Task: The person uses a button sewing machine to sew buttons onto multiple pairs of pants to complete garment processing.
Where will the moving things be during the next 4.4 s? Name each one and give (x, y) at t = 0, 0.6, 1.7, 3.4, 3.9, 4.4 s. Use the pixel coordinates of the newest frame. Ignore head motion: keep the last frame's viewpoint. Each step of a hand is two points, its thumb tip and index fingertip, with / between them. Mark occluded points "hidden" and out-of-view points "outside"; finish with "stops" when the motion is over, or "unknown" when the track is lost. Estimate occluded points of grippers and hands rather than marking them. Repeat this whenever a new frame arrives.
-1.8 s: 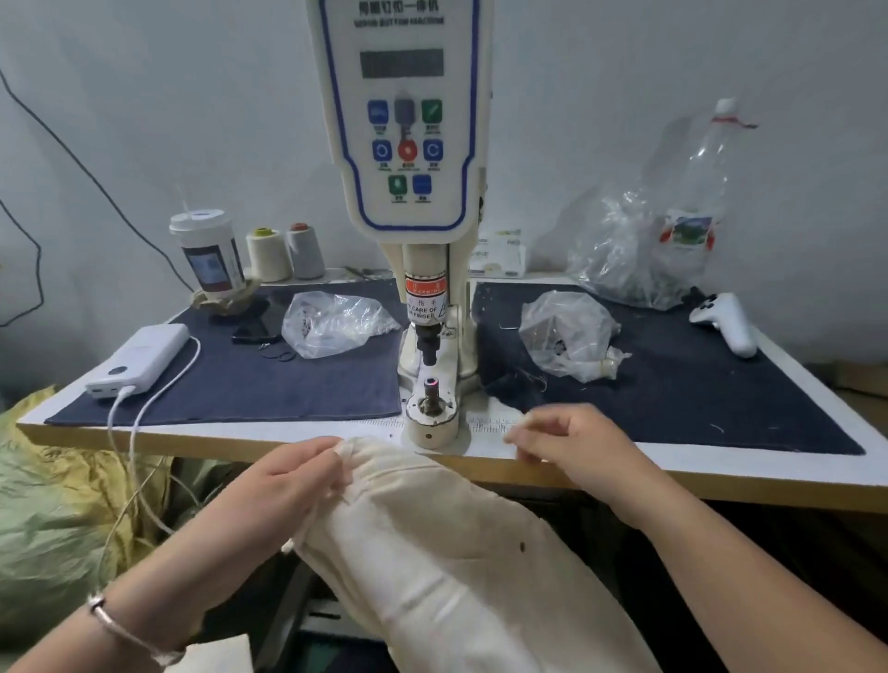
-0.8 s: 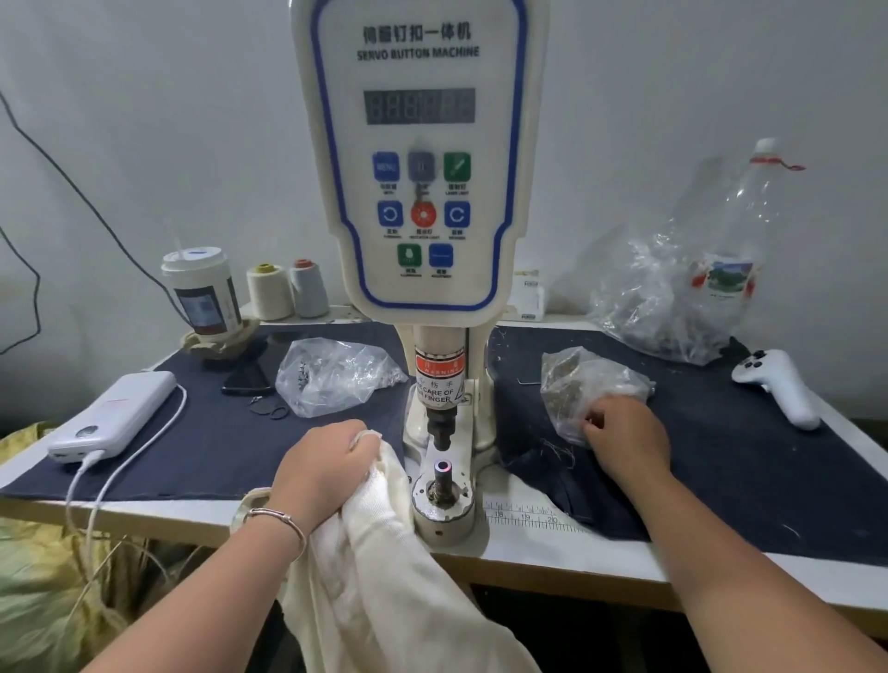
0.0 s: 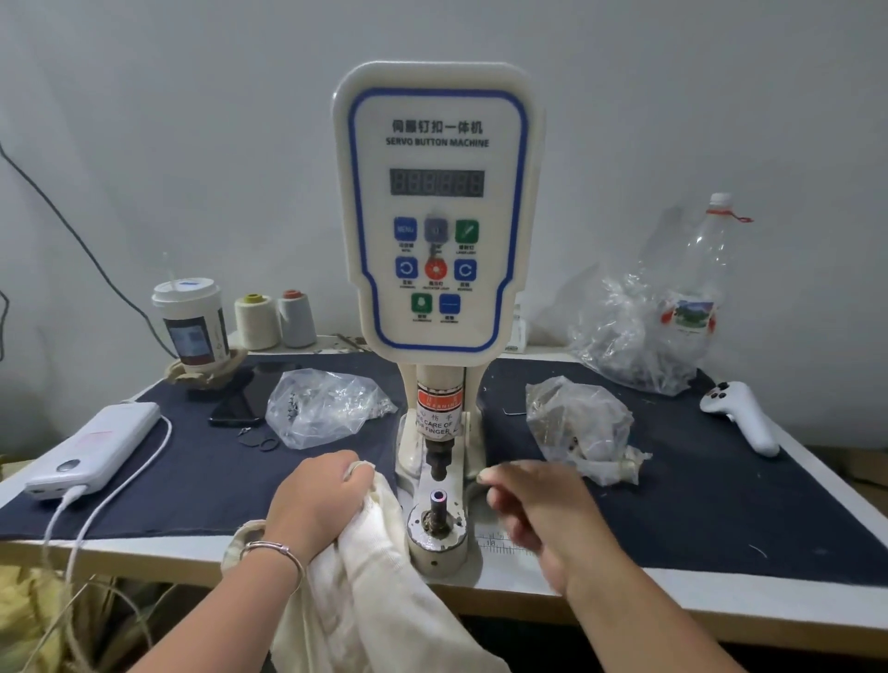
cream trousers: (368, 597) (374, 571) (368, 567) hidden hidden (342, 583)
small metal button cap: (475, 477) (441, 480) hidden hidden hidden hidden
right hand: (484, 483)/(486, 494) (440, 486)/(440, 493) (390, 522)/(375, 531) (312, 409)/(306, 411) (317, 412)/(322, 406) (322, 373)/(323, 383)

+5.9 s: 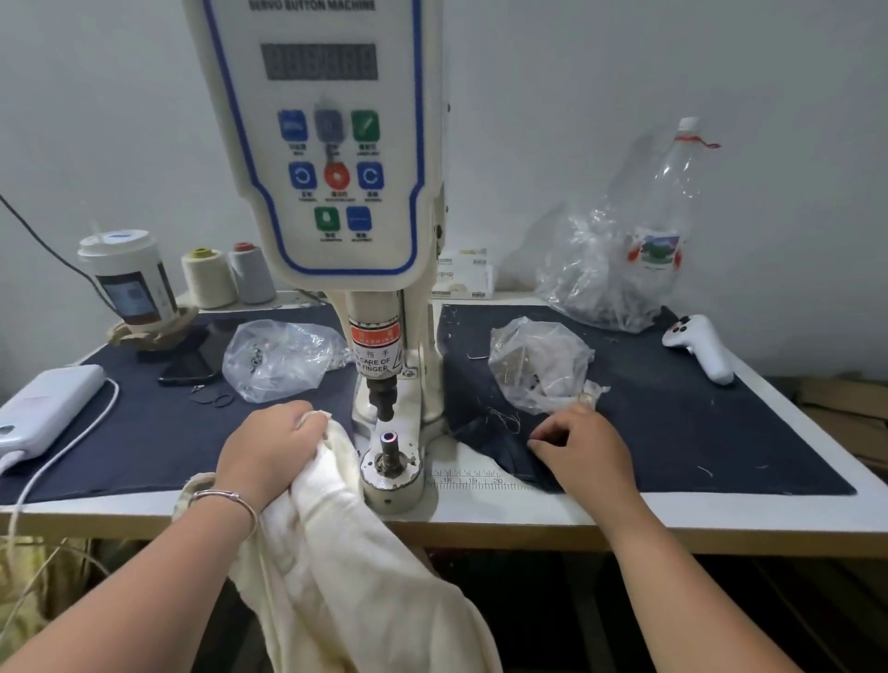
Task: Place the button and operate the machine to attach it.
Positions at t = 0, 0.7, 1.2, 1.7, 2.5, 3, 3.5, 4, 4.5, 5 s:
cream trousers: (354, 569) (360, 580) (354, 585) (354, 649) outside outside (456, 665) (429, 564) (428, 550) (436, 559)
small silver button tack: (529, 443) (387, 435) (389, 433) (373, 450) hidden hidden hidden hidden hidden hidden
left hand: (314, 414)/(296, 438) (313, 410)/(294, 436) (311, 412)/(295, 435) (273, 470)/(277, 493) (368, 597)/(352, 576) (386, 612)/(395, 616) (361, 526)/(375, 528) (368, 445)/(367, 439) (376, 441)/(363, 451) (374, 441)/(361, 473)
right hand: (527, 436)/(526, 442) (387, 432)/(395, 429) (390, 430)/(393, 428) (419, 497)/(409, 480) (487, 566)/(441, 543) (474, 484)/(461, 502) (439, 482)/(433, 500) (429, 412)/(414, 435) (431, 407)/(462, 441) (439, 420)/(456, 423)

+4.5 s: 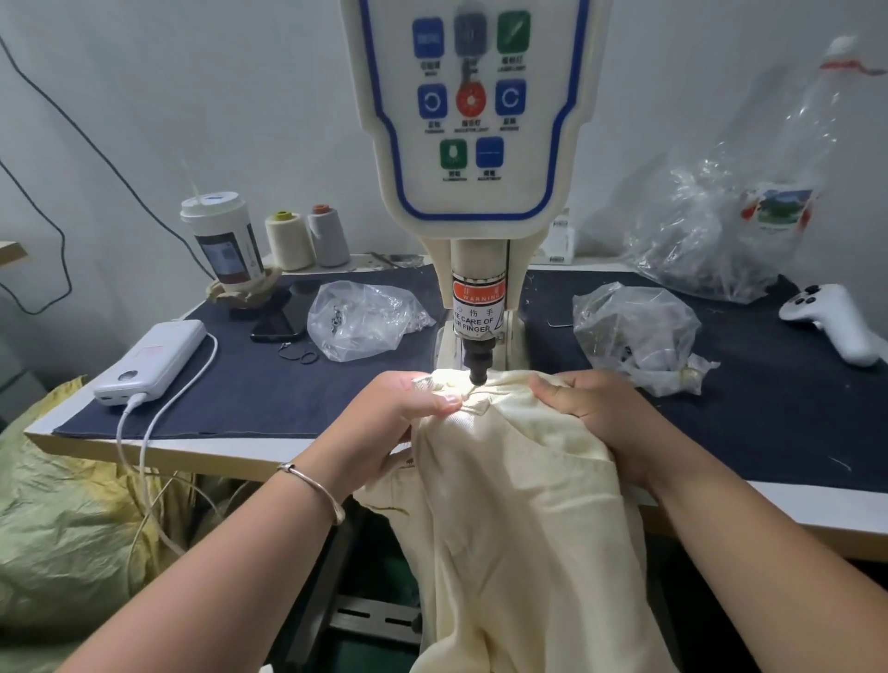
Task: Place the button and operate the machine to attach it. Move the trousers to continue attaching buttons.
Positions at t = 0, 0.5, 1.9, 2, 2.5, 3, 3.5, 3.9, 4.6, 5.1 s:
cream trousers: (520, 520) (526, 530) (515, 521) (515, 529) (518, 530) (532, 580) outside outside outside outside
small metal button cap: hidden hidden hidden (479, 405) (477, 405) (462, 466) outside outside hidden hidden
left hand: (467, 406)/(453, 416) (468, 406)/(447, 437) (458, 406)/(416, 427) (461, 403)/(416, 426) (460, 398)/(435, 429) (429, 466)/(447, 456) (495, 644)/(503, 535) outside/(561, 606) outside/(537, 651) outside/(473, 644)
right hand: (522, 375)/(557, 413) (527, 389)/(546, 394) (530, 397)/(550, 407) (530, 396)/(549, 407) (543, 381)/(555, 389) (536, 429)/(552, 436) (547, 549)/(558, 537) outside/(635, 624) outside (567, 526)/(512, 467)

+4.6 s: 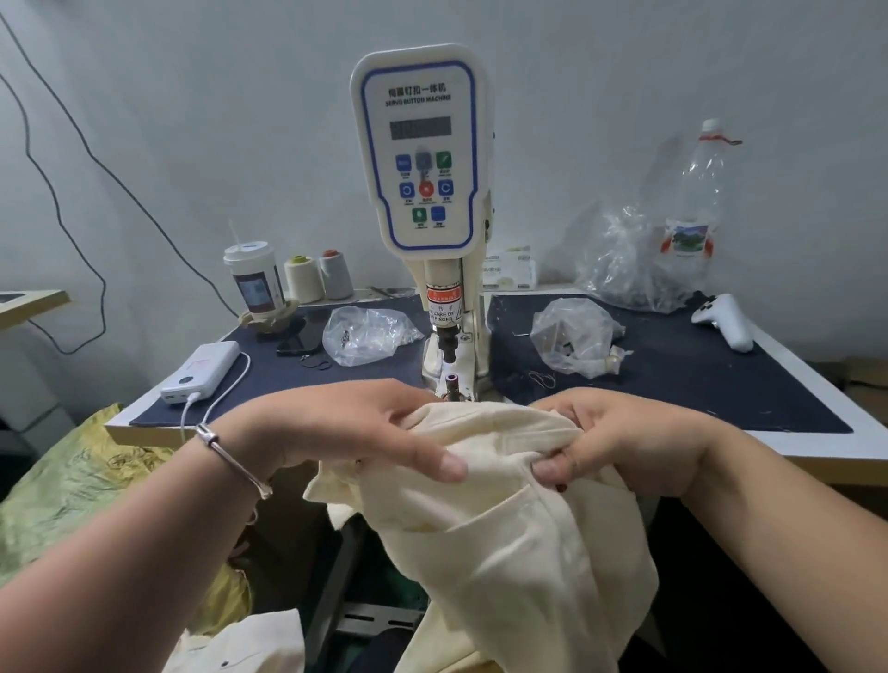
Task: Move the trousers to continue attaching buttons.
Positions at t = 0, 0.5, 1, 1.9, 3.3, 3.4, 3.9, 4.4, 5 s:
cream trousers: (513, 534) (504, 506) (473, 489) (409, 463) (401, 455) (400, 451) (398, 450) (388, 442) (384, 432)
small metal button cap: hidden hidden hidden hidden hidden hidden hidden (506, 357) (451, 363)
left hand: (458, 473)/(464, 457) (407, 487)/(436, 474) (397, 465)/(419, 452) (378, 409)/(385, 403) (373, 404)/(380, 402) (375, 404)/(381, 401) (371, 406)/(382, 400) stops
right hand: (536, 481)/(511, 467) (480, 397)/(457, 382) (442, 404)/(442, 395) (559, 354)/(565, 365) (569, 352)/(564, 361) (570, 347)/(566, 353) (573, 346)/(571, 353) (508, 362)/(504, 366) (445, 371)/(447, 374)

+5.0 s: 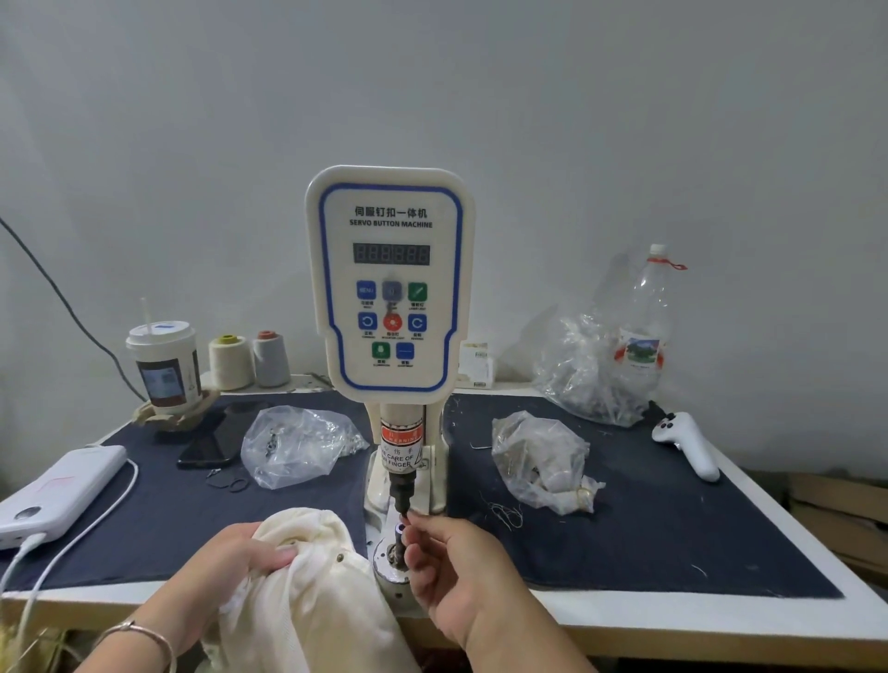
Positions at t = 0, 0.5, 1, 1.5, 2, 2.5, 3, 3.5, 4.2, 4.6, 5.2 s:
cream trousers: (308, 599) (308, 609) (315, 624) (312, 622) (284, 617) (274, 626) (270, 624) (262, 669) (333, 650) (332, 659) (330, 666)
small silver button tack: hidden hidden hidden hidden hidden hidden hidden hidden (539, 553) (535, 547) (431, 518)
left hand: (289, 569)/(308, 556) (289, 567)/(309, 557) (286, 567)/(310, 553) (285, 563)/(307, 553) (291, 557)/(300, 559) (290, 553)/(284, 557) (285, 556)/(284, 563) (285, 559)/(270, 566) (294, 573)/(317, 553) stops
right hand: (396, 524)/(400, 532) (400, 524)/(399, 525) (420, 525)/(401, 517) (360, 555)/(352, 562) (277, 455)/(274, 452) (266, 446)/(268, 448) (272, 440)/(270, 445) (257, 458)/(248, 475) (536, 544)/(536, 558) (532, 537)/(532, 542) (432, 520)/(431, 522)

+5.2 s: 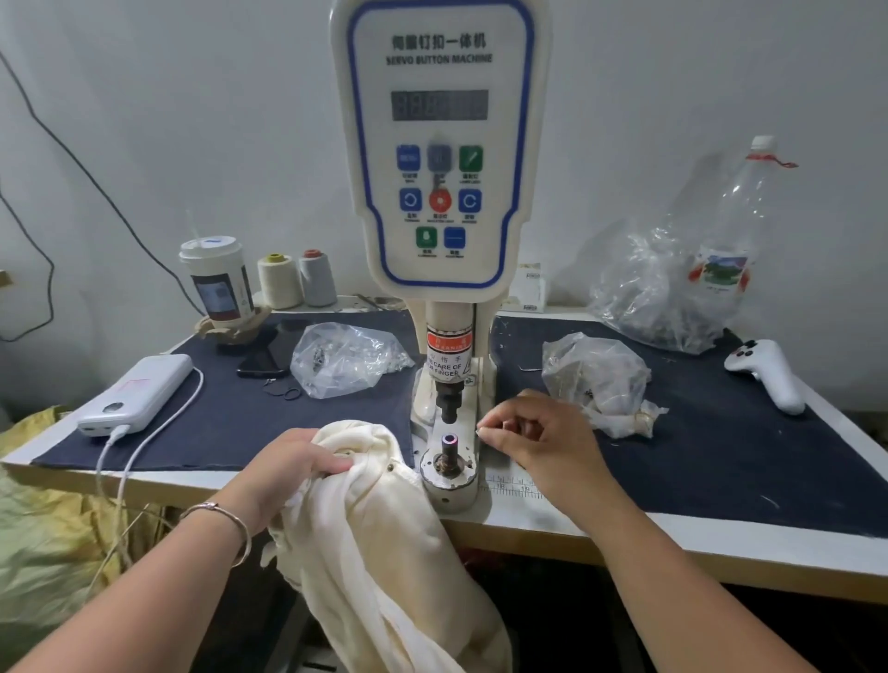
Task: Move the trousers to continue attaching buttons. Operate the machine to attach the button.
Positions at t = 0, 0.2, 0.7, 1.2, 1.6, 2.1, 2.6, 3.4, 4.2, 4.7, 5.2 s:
cream trousers: (382, 555) (384, 555) (380, 553) (378, 567) (416, 662) (510, 654) (480, 578) (470, 545) stops
small silver button tack: (479, 430) (456, 424) (446, 436) (448, 440) hidden hidden hidden hidden hidden hidden hidden
left hand: (345, 471)/(365, 459) (344, 472)/(363, 461) (345, 469)/(360, 464) (345, 479)/(357, 475) (383, 623)/(394, 608) (420, 652)/(443, 619) (440, 524)/(456, 513) (427, 451)/(424, 458) (411, 422)/(432, 438) (405, 491)/(430, 461) (395, 463)/(389, 462)
right hand: (480, 433)/(479, 434) (457, 427)/(458, 427) (447, 437)/(450, 432) (494, 461)/(486, 465) (448, 645)/(415, 466) (584, 611)/(504, 560) (479, 467)/(464, 472) (482, 416)/(487, 445) (476, 399)/(460, 433) (477, 405)/(479, 450) (482, 405)/(463, 423)

